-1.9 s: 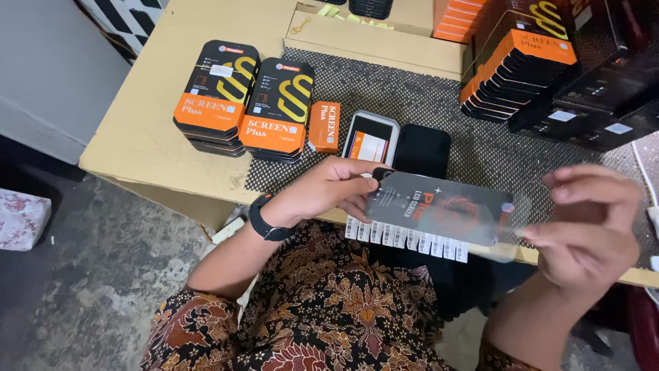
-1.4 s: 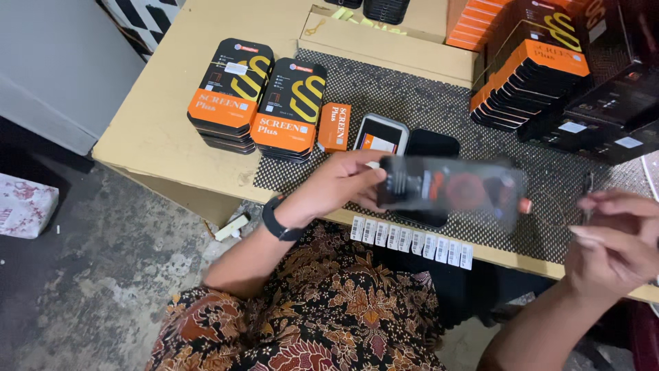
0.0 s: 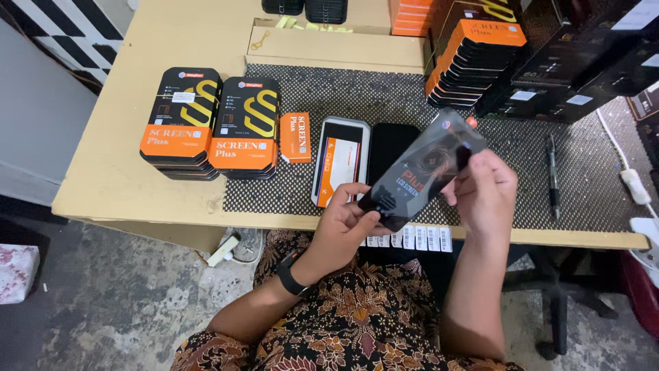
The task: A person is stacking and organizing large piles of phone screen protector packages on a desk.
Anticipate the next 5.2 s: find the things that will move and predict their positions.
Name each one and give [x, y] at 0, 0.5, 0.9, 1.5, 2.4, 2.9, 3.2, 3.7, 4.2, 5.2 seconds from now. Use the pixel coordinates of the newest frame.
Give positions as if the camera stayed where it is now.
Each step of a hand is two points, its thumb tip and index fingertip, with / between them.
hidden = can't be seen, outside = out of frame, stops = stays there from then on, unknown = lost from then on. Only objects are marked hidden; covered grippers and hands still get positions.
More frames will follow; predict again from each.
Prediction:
phone LCD screen with orange back: [422, 170] [420, 175] [422, 181] [430, 173] [350, 175] [338, 177] [338, 177] [322, 166] [338, 170] [327, 168]
left hand: [376, 219]/[374, 198] [374, 221]/[373, 199] [376, 225]/[376, 202] [390, 232]/[382, 207] [354, 225]/[375, 189] [329, 241]/[361, 183] [324, 242]/[365, 185] [329, 232]/[351, 169] [342, 225]/[363, 172] [332, 240]/[356, 185]
right hand: [475, 161]/[463, 170] [442, 166]/[455, 169] [437, 193]/[462, 169] [420, 228]/[415, 222] [361, 243]/[375, 205] [354, 281]/[346, 274] [352, 275]/[348, 267] [349, 302]/[342, 296] [353, 278]/[363, 265] [400, 326]/[379, 286]

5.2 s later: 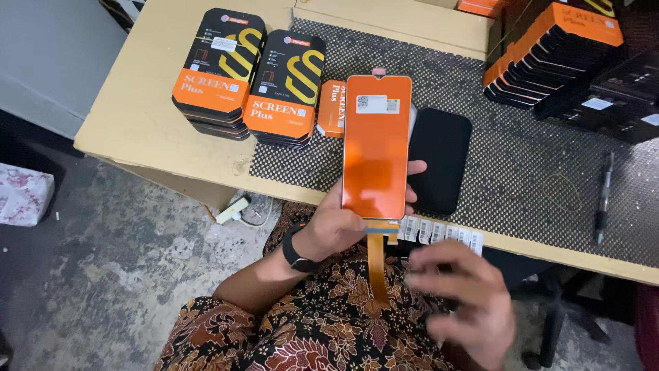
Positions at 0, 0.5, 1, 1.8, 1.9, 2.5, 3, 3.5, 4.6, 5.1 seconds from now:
phone LCD screen with orange back: [377, 147] [382, 155] [400, 171] [353, 170] [350, 167] [382, 180] [375, 175] [347, 158] [446, 150] [435, 159]
clear printed protective film: hidden hidden hidden hidden hidden hidden hidden hidden [447, 150] [437, 159]
left hand: [371, 227]/[403, 171] [377, 236]/[400, 165] [373, 193]/[421, 187] [346, 180]/[366, 153] [345, 180]/[365, 148] [376, 192]/[388, 164] [379, 198]/[383, 162] [352, 190]/[364, 141] [447, 134]/[453, 90] [445, 146]/[435, 105]
right hand: [430, 330]/[410, 282] [410, 244]/[406, 241] [423, 229]/[415, 223] [485, 286]/[466, 251] [486, 302]/[469, 261] [377, 236]/[386, 242] [389, 193]/[423, 187] [399, 269]/[409, 216] [453, 180]/[469, 145] [433, 200]/[439, 168]

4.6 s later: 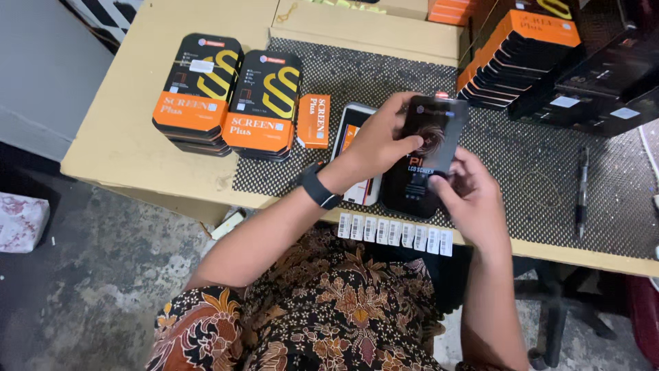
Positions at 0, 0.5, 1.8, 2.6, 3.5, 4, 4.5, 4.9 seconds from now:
phone LCD screen with orange back: [424, 157] [415, 166] [417, 141] [417, 141] hidden hidden hidden hidden
black and yellow hinged case: [373, 183] [373, 183] [373, 183] [400, 164] [427, 170] [487, 191] [479, 183] [499, 198]
orange Screen Plus sleeve: [313, 121] [313, 121] [313, 121] [313, 121] [313, 121] [313, 121] [362, 164] [350, 186]
white and orange card: [350, 144] [350, 144] [412, 173] [415, 178] hidden hidden hidden hidden
left hand: [422, 141]/[426, 100] [422, 153]/[412, 114] [407, 212]/[412, 216] [384, 223]/[390, 191] [422, 228]/[420, 197] [435, 236]/[440, 186] [346, 191]/[363, 153] [332, 221]/[365, 162]
right hand: [433, 186]/[445, 152] [414, 206]/[418, 175] [425, 172]/[413, 150] [453, 157]/[442, 129] [433, 188]/[446, 161] [440, 204]/[485, 176] [476, 191]/[498, 166] [516, 205]/[510, 184]

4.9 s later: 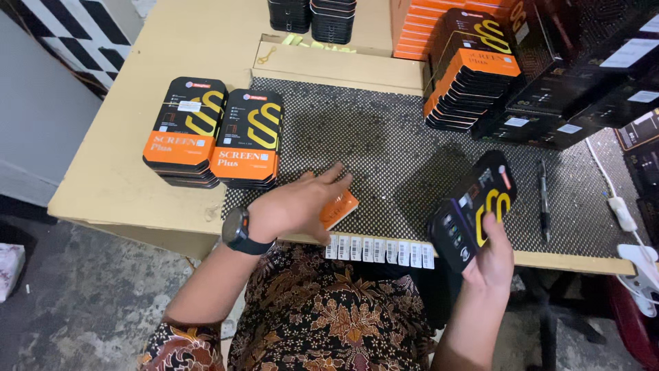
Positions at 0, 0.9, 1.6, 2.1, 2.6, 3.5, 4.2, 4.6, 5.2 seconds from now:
black and yellow hinged case: [472, 210] [462, 214] [453, 226] [462, 224] [521, 191] [490, 192] stops
orange Screen Plus sleeve: [337, 208] [391, 232] [400, 236] [452, 262] [514, 229] [496, 224] stops
black and yellow hinged case: [248, 135] [248, 135] [248, 135] [248, 135] [248, 135] [339, 209] [447, 238] [439, 237] [503, 241]
orange Screen Plus sleeve: [244, 164] [244, 164] [244, 164] [244, 164] [244, 164] [305, 223] [391, 241] [384, 239] [340, 232]
left hand: [322, 244]/[349, 186] [398, 263]/[400, 193] [406, 264]/[408, 201] [416, 268]/[419, 217] [398, 256]/[407, 209] [318, 244]/[325, 242] [399, 280]/[412, 219] [397, 279]/[399, 214] [354, 257]/[355, 206]
right hand: [489, 217]/[482, 198] [473, 235]/[486, 223] [434, 236]/[435, 239] [478, 234]/[483, 210] [479, 213]/[536, 181] [469, 239]/[466, 199] [488, 252]/[509, 219] [486, 250]/[501, 216] [550, 247]/[560, 236]

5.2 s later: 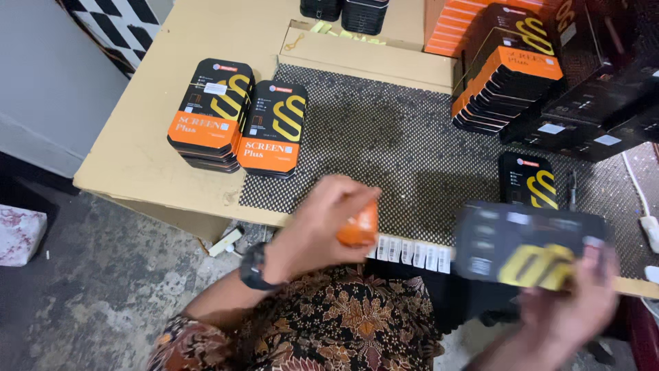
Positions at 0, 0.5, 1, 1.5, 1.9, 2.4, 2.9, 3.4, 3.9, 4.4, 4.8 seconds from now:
black and yellow hinged case: [529, 248] [454, 211] [417, 179] [395, 174] [381, 177] [375, 180] [380, 178] [378, 177] [371, 176] stops
orange Screen Plus sleeve: [359, 223] [326, 126] stops
white and orange card: hidden hidden hidden [405, 177] [403, 178] [363, 145] [352, 170] stops
phone LCD screen with orange back: hidden hidden hidden [401, 206] [401, 206] [401, 206] [403, 180] [407, 176] [401, 179] [403, 186] [386, 177]
clear printed protective film: hidden hidden hidden hidden hidden [402, 188] [407, 180] [412, 174] [419, 169] [403, 193] [403, 251]
left hand: [373, 250]/[380, 198] [426, 302]/[434, 208] [428, 237]/[405, 180] [362, 204]/[355, 153] [368, 224]/[364, 187] [382, 219]/[379, 175] [375, 231]/[377, 209] [376, 232]/[374, 209] [389, 236]/[396, 230] [396, 258]/[397, 238] [383, 244]/[381, 232]
right hand: [582, 260]/[593, 249] [484, 190]/[498, 152] [430, 211]/[459, 173] [429, 190]/[437, 166] [415, 178]/[426, 151] [392, 148]/[387, 146] [429, 152]/[430, 146] [441, 129]/[448, 125] [483, 126]/[474, 113] [416, 174]/[423, 184] [435, 309]/[436, 305]

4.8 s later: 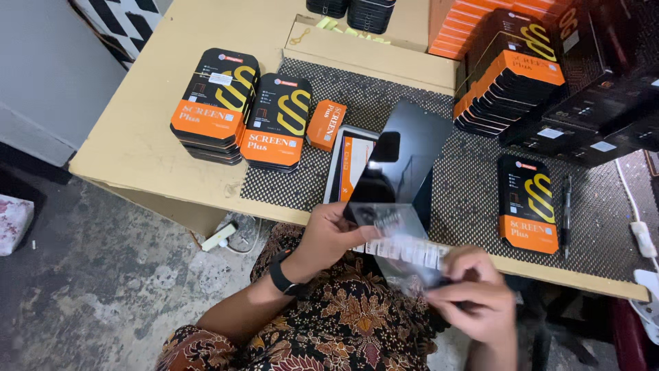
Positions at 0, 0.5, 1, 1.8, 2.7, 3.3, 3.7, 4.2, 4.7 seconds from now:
phone LCD screen with orange back: [399, 165] [435, 211] [434, 212] [426, 215] [422, 231] [402, 220] [414, 217] [397, 232] [424, 192]
clear printed protective film: [402, 247] [436, 263] [417, 270] [416, 229] [422, 230] [417, 204] [425, 198] [415, 227] [431, 188]
left hand: [382, 240]/[381, 227] [379, 260]/[395, 239] [370, 241]/[380, 215] [355, 231]/[369, 205] [353, 232]/[378, 201] [365, 188]/[370, 202] [369, 202]/[364, 215] [359, 211]/[360, 225] [388, 235]/[390, 205]
right hand: [433, 305]/[433, 300] [526, 283]/[519, 278] [494, 297]/[494, 295] [490, 252]/[488, 246] [495, 255]/[495, 253] [495, 215]/[495, 216] [504, 200]/[506, 205] [564, 262]/[560, 266] [384, 271]/[393, 207]

